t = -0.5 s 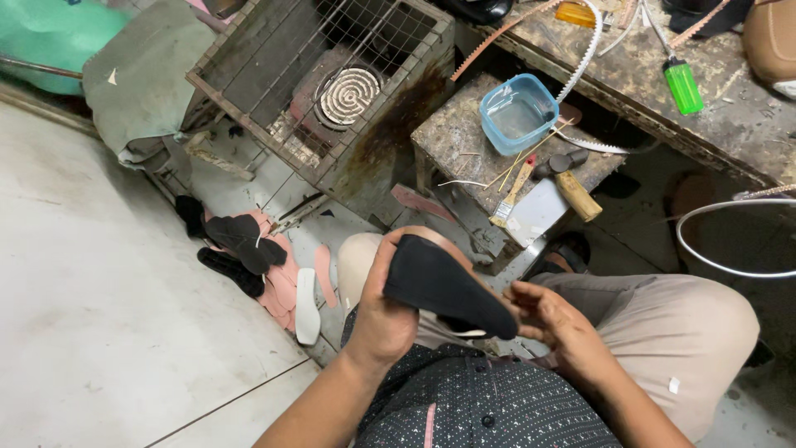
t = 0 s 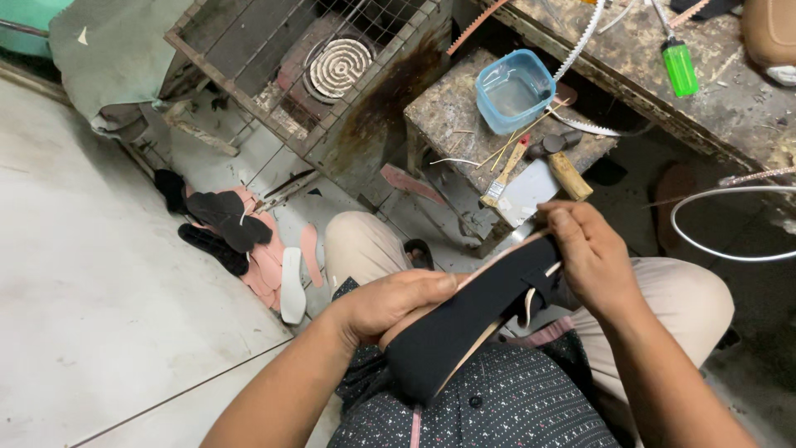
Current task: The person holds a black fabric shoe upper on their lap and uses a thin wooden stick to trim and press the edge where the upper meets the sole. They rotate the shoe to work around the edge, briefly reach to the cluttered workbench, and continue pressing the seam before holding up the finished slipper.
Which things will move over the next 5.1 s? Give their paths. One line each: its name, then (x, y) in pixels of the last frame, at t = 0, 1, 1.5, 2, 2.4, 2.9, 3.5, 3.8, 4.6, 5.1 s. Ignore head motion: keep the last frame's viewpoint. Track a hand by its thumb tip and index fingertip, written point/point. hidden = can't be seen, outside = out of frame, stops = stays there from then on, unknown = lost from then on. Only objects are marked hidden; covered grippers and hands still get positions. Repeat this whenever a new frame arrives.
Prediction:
black loafer with tan sole: (470, 316) (350, 225) (342, 221) (339, 238) (337, 241) (338, 244) (372, 236) (375, 236) (415, 256) (424, 271)
left hand: (454, 269)/(491, 289) (323, 248)/(365, 234) (327, 244)/(362, 229) (347, 269)/(367, 234) (349, 278)/(368, 233) (364, 280)/(371, 230) (357, 257)/(393, 247) (357, 256)/(397, 247) (392, 261)/(423, 274) (426, 327)/(442, 340)
right hand: (563, 218)/(546, 211) (654, 254)/(651, 249) (651, 258)/(646, 253) (644, 255)/(648, 248) (644, 256)/(646, 250) (643, 256)/(644, 251) (633, 254)/(645, 263) (639, 253)/(649, 259) (542, 297)/(545, 253) (471, 310)/(477, 233)

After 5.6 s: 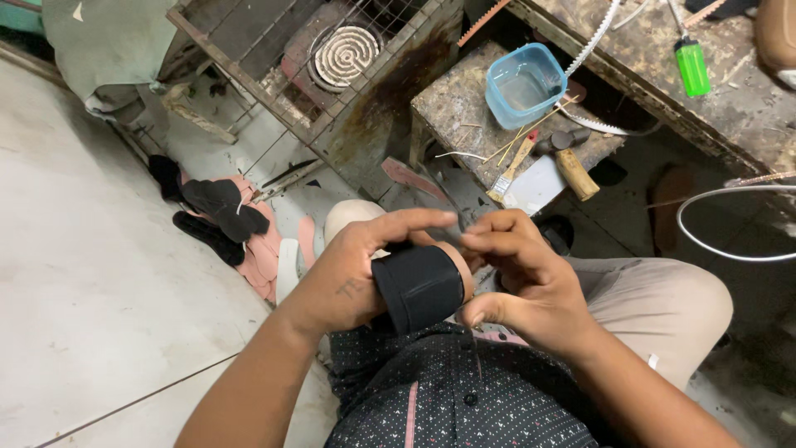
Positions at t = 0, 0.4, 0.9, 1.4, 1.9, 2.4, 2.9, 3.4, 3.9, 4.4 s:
black loafer with tan sole: (419, 287) (424, 289) (436, 285) (439, 288) (409, 267) (493, 267) (520, 292) (478, 296) (520, 358) (529, 355)
left hand: (414, 276)/(440, 216) (449, 277)/(441, 243) (460, 267)/(464, 252) (465, 280)/(467, 261) (412, 257)/(416, 219) (449, 309)/(443, 226) (479, 330)/(489, 269) (429, 290)/(463, 240) (478, 345)/(516, 310) (485, 353)/(518, 309)
right hand: (477, 309)/(473, 245) (490, 268)/(481, 251) (491, 266)/(477, 254) (489, 269)/(479, 260) (481, 291)/(469, 256) (544, 284)/(533, 248) (570, 278)/(552, 236) (541, 321)/(525, 263) (513, 350)/(541, 292) (519, 339)/(537, 298)

